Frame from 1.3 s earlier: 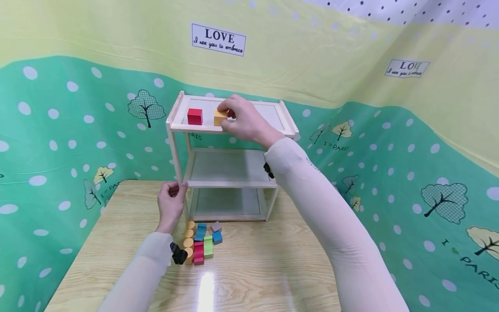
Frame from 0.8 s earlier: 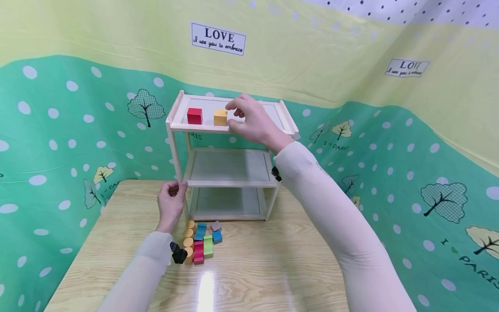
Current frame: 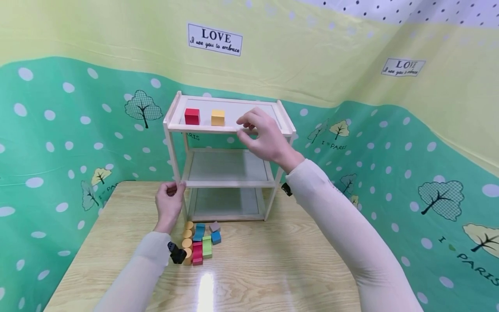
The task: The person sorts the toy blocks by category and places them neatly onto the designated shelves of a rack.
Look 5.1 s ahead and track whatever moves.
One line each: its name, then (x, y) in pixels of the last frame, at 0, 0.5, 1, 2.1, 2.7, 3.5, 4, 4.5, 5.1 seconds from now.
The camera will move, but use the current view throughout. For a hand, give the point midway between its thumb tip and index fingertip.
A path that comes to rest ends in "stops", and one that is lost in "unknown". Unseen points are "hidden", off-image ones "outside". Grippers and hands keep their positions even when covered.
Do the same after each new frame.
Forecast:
right hand: (234, 128) (236, 139) (235, 157) (233, 191) (227, 205) (223, 217) (220, 224) (218, 228) (216, 231)

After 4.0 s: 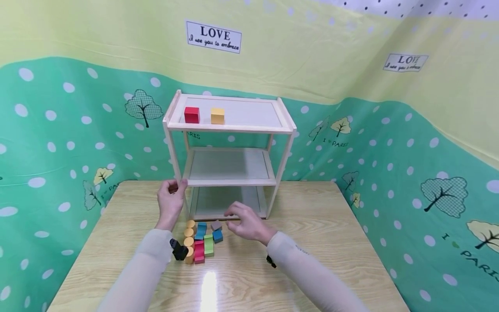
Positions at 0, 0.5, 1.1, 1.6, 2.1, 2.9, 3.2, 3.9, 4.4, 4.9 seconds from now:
right hand: (222, 222) (219, 227) (217, 229) (216, 232) (215, 235) (212, 237) (212, 238) (212, 239) (215, 240) (216, 241)

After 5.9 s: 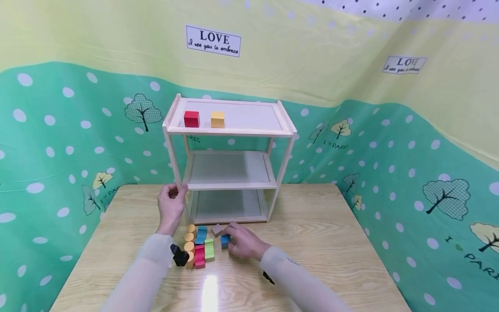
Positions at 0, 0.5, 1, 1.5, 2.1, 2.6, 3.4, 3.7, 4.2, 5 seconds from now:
blue cube: (225, 241) (228, 234) (233, 225) (238, 212) (242, 197) (244, 187) (245, 171) (244, 164) (245, 149) (243, 127)
right hand: (222, 243) (224, 236) (229, 227) (235, 214) (239, 201) (242, 188) (242, 171) (242, 164) (243, 149) (240, 126)

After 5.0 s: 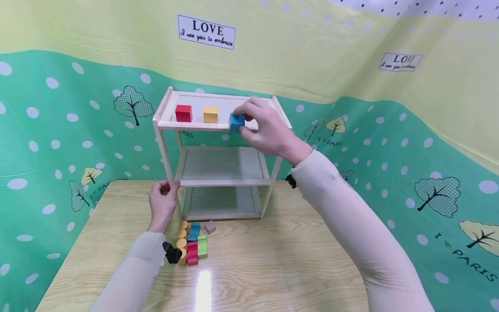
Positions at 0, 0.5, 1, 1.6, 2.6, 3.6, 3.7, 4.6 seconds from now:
right hand: (234, 121) (232, 114) (231, 112) (231, 113) (233, 112) (250, 123) (250, 127) (250, 150)

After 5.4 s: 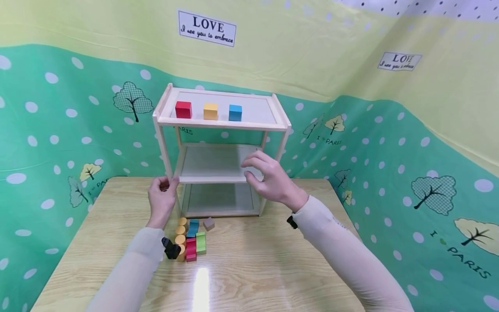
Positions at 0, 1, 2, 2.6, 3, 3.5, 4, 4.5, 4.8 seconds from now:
right hand: (240, 171) (227, 194) (218, 206) (214, 213) (213, 216) (212, 219) (209, 221) (207, 221) (205, 220)

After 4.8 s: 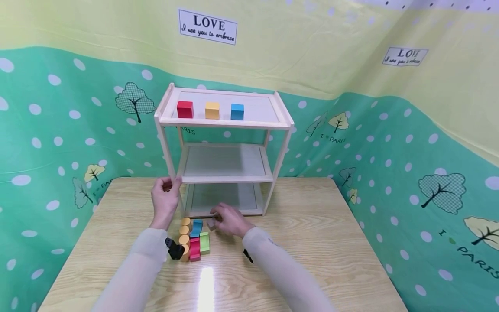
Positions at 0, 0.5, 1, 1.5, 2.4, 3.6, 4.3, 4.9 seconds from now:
gray-brown cube: (212, 224) (211, 223) (211, 224) (212, 224) (215, 225) (215, 226) (218, 227) (223, 230)
right hand: (208, 220) (205, 224) (205, 227) (206, 226) (210, 227) (210, 228) (213, 228) (219, 231)

